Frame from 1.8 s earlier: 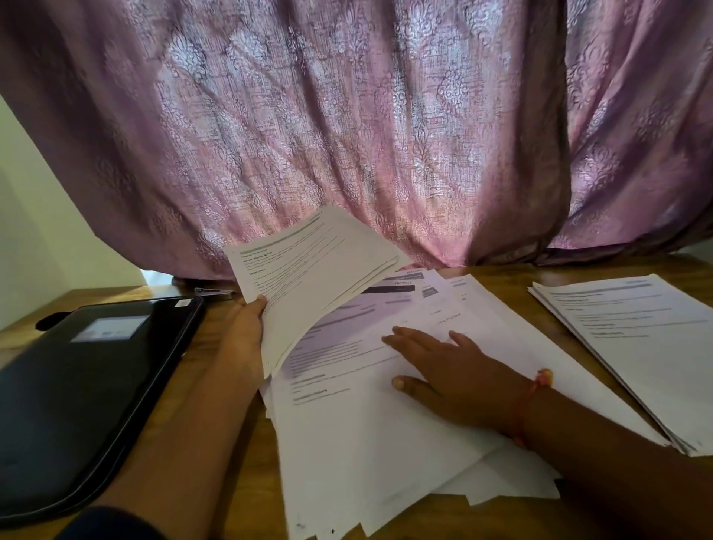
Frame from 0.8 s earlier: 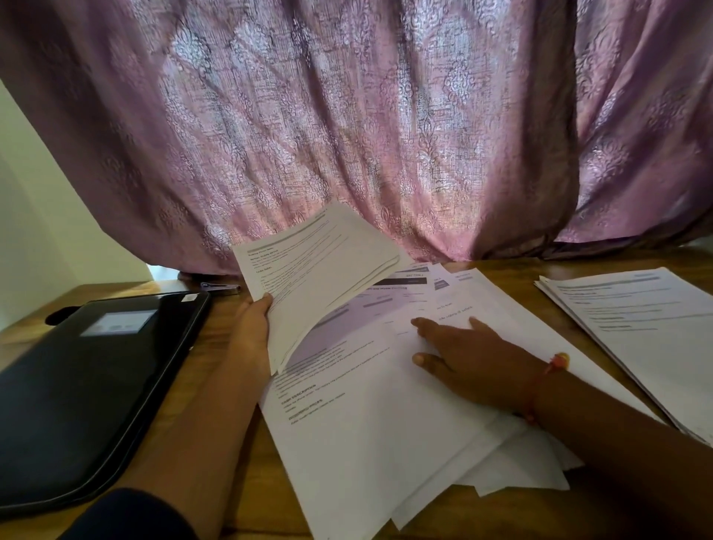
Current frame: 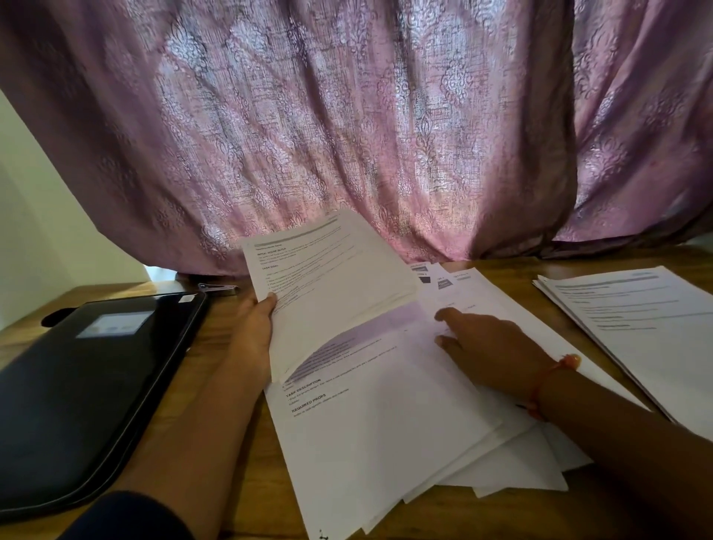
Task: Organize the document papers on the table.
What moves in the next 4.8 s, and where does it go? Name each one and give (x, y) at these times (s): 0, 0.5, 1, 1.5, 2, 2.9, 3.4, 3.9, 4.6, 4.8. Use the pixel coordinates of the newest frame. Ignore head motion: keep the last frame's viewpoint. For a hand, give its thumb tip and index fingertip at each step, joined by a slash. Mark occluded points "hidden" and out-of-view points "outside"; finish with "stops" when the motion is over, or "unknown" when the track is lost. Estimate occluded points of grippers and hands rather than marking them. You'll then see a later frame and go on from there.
stack of printed white papers: (322, 284) (329, 286) (338, 291) (338, 293) (342, 289) (383, 303) (413, 213) (386, 246) (296, 245) (307, 252)
printed white sheet: hidden hidden (471, 366) (463, 331) (485, 212) hidden hidden hidden hidden hidden
printed white sheet: (368, 406) (368, 406) (368, 406) (368, 406) (368, 406) (368, 406) (368, 406) (368, 406) (395, 382) (392, 381)
loose pile of printed papers: (474, 381) (483, 376) (492, 383) (500, 392) (500, 392) (500, 392) (500, 392) (500, 392) (476, 370) (477, 372)
left hand: (277, 295)/(284, 292) (282, 295)/(287, 286) (285, 296)/(291, 289) (284, 294)/(289, 289) (286, 287)/(290, 280) (316, 281)/(317, 275) (341, 273)/(344, 257) (331, 276)/(335, 262) (276, 281)/(278, 269) (283, 285)/(287, 273)
right hand: (434, 333)/(437, 310) (435, 340)/(441, 317) (447, 334)/(456, 320) (473, 314)/(480, 310) (547, 232)/(536, 213) (473, 262)/(450, 255) (479, 241)/(477, 213) (491, 246)/(477, 243) (415, 358)/(427, 345) (416, 363)/(425, 340)

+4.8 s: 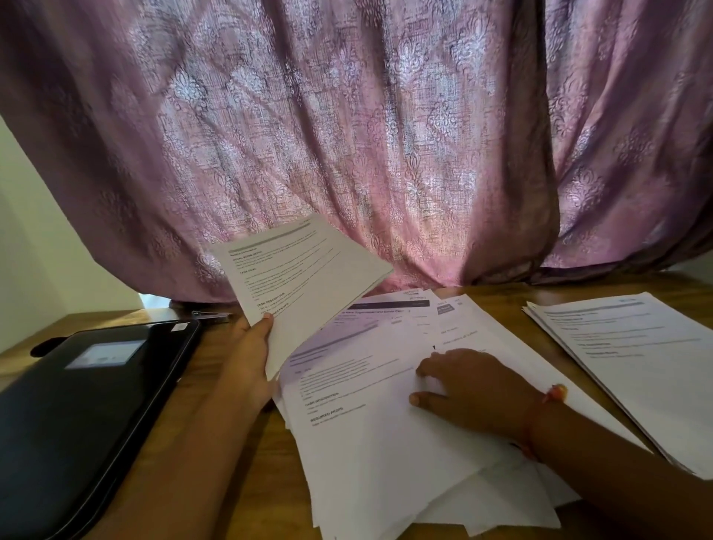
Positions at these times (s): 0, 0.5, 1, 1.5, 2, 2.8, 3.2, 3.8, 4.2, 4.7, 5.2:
stack of printed white papers: (300, 282) (323, 298) (325, 298) (329, 292) (339, 282) (398, 310) (379, 263) (339, 281) (284, 277) (294, 287) (298, 285)
printed white sheet: hidden hidden (440, 386) (470, 293) (465, 254) hidden hidden hidden hidden hidden hidden
printed white sheet: (381, 415) (378, 424) (385, 424) (385, 424) (385, 424) (385, 424) (385, 424) (385, 424) (370, 417) (378, 404) (393, 400)
loose pile of printed papers: (462, 406) (468, 411) (479, 414) (487, 416) (487, 416) (487, 416) (487, 416) (487, 416) (455, 408) stops
left hand: (276, 314)/(280, 303) (294, 326)/(298, 319) (295, 325)/(300, 319) (297, 318)/(303, 311) (304, 309)/(311, 297) (338, 314)/(340, 302) (338, 306)/(343, 276) (315, 306)/(315, 290) (279, 310)/(286, 300) (284, 312)/(284, 303) (285, 308)/(284, 302)
right hand: (407, 394)/(417, 369) (424, 370)/(434, 345) (435, 357)/(435, 354) (521, 273)/(514, 264) (499, 265)/(504, 224) (479, 262)/(457, 254) (453, 289)/(452, 259) (451, 311)/(444, 311) (410, 404)/(400, 374) (410, 403)/(404, 365) (428, 386)/(431, 351)

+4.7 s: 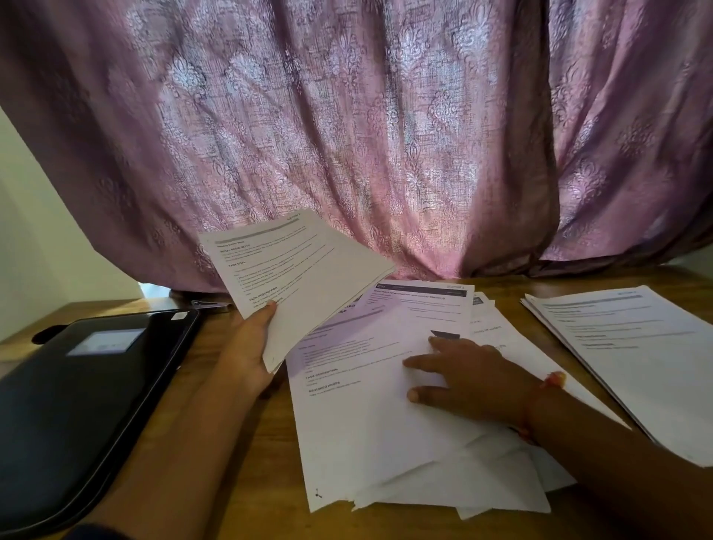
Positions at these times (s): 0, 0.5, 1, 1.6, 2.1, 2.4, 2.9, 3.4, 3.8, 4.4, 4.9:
stack of printed white papers: (293, 276) (296, 275) (317, 273) (363, 294) (338, 284) (324, 289) (308, 290) (310, 292) (309, 290) (259, 269) (279, 274)
printed white sheet: (373, 390) (388, 386) (425, 290) (439, 269) hidden hidden hidden hidden hidden hidden hidden
loose pile of printed papers: (446, 395) (449, 399) (438, 417) (438, 417) (431, 391) (424, 396) (413, 401) (407, 402) (399, 405) stops
left hand: (282, 301)/(282, 293) (284, 297)/(283, 291) (294, 295)/(303, 284) (323, 304)/(328, 296) (306, 303)/(309, 290) (296, 308)/(296, 295) (283, 310)/(289, 303) (284, 308)/(289, 300) (280, 309)/(288, 302) (257, 308)/(259, 296) (266, 310)/(269, 302)
right hand: (406, 391)/(402, 355) (425, 375)/(428, 341) (470, 297)/(471, 275) (461, 292)/(452, 274) (446, 336)/(443, 333) (406, 364)/(406, 349) (410, 380)/(407, 351) (411, 372)/(411, 341) (409, 371)/(409, 331) (403, 384)/(398, 345) (404, 365)/(411, 334)

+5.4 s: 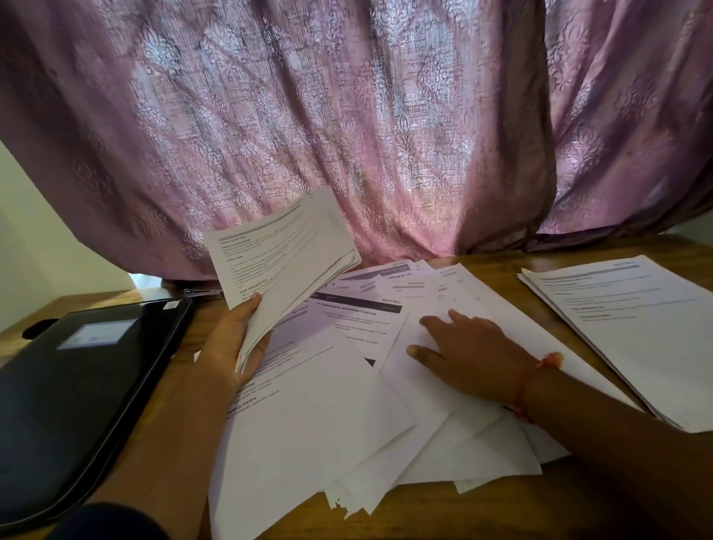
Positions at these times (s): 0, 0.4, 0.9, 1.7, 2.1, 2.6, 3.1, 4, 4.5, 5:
stack of printed white papers: (280, 263) (308, 276) (301, 274) (300, 273) (296, 272) (292, 270) (306, 275) (324, 295) (323, 292) (310, 263)
printed white sheet: hidden hidden hidden hidden hidden hidden (454, 319) (476, 347) (466, 279) (478, 217)
loose pile of printed papers: (390, 384) (391, 386) (390, 386) (390, 385) (388, 384) (394, 383) (394, 386) (402, 394) stops
left hand: (264, 297)/(267, 291) (277, 293)/(281, 284) (274, 295)/(278, 288) (273, 295)/(276, 287) (270, 295)/(274, 287) (269, 296)/(274, 290) (277, 296)/(280, 286) (288, 300)/(287, 286) (285, 295)/(282, 283) (277, 277)/(274, 264)
right hand: (409, 345)/(421, 316) (408, 344)/(420, 315) (408, 342)/(417, 322) (379, 337)/(382, 324) (370, 340)/(371, 309) (374, 337)/(372, 361) (386, 344)/(398, 330) (469, 329)/(485, 297) (505, 250)/(512, 258) (536, 224)/(538, 205)

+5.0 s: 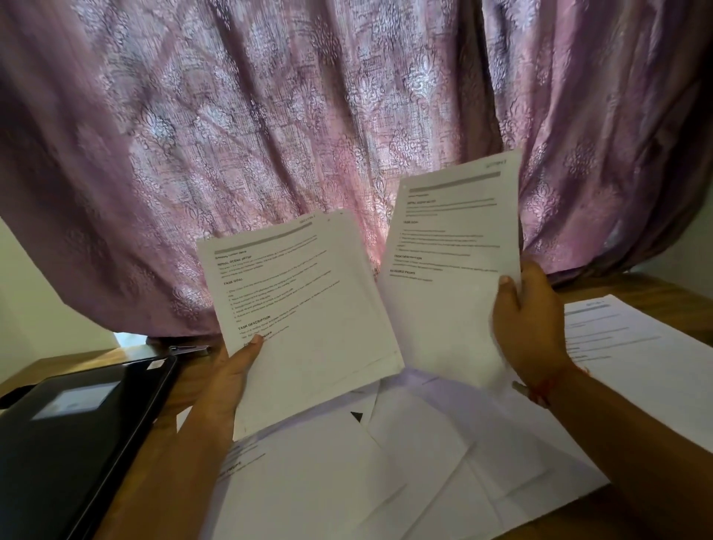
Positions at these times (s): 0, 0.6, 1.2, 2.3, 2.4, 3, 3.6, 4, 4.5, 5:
stack of printed white papers: (296, 317) (332, 330) (368, 341) (359, 314) (358, 313) (366, 318) (307, 324) (297, 325) stops
printed white sheet: (451, 269) (438, 309) hidden hidden hidden hidden hidden hidden hidden hidden
left hand: (263, 334)/(260, 320) (288, 342)/(291, 326) (318, 350)/(319, 331) (325, 350)/(325, 318) (326, 349)/(325, 318) (333, 359)/(334, 332) (287, 350)/(287, 339) (278, 350)/(279, 344) stops
right hand: (504, 275)/(504, 257) (466, 291)/(449, 280) (450, 280)/(431, 283) (433, 313)/(430, 293) (435, 317)/(429, 300) (433, 324)/(427, 302) (421, 375)/(422, 362) (415, 383)/(422, 363) (405, 380)/(417, 360) (409, 383)/(419, 364)

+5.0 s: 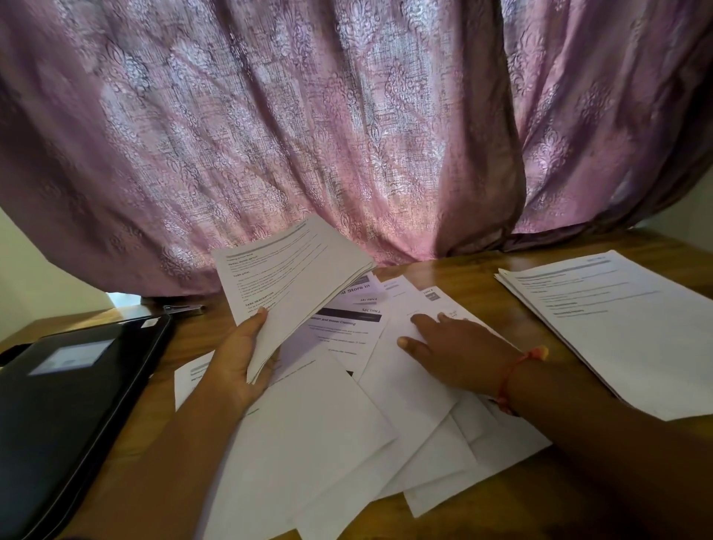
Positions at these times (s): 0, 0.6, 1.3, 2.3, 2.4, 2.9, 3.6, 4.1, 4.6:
stack of printed white papers: (287, 282) (288, 281) (292, 280) (340, 248) (353, 261) (347, 264) (393, 265) (670, 349) (682, 365)
loose pile of printed papers: (373, 399) (373, 399) (366, 404) (368, 455) stops
left hand: (269, 308)/(274, 303) (269, 309)/(275, 301) (269, 309)/(275, 304) (307, 287)/(298, 259) (319, 296)/(314, 270) (330, 316)/(323, 290) (348, 288)/(355, 263) (607, 364)/(613, 346) (599, 361)/(589, 338)
right hand: (402, 337)/(413, 319) (405, 332)/(410, 316) (390, 354)/(395, 316) (419, 277)/(414, 260) (420, 277)/(415, 259) (420, 293)/(411, 271) (477, 268)/(463, 262) outside outside

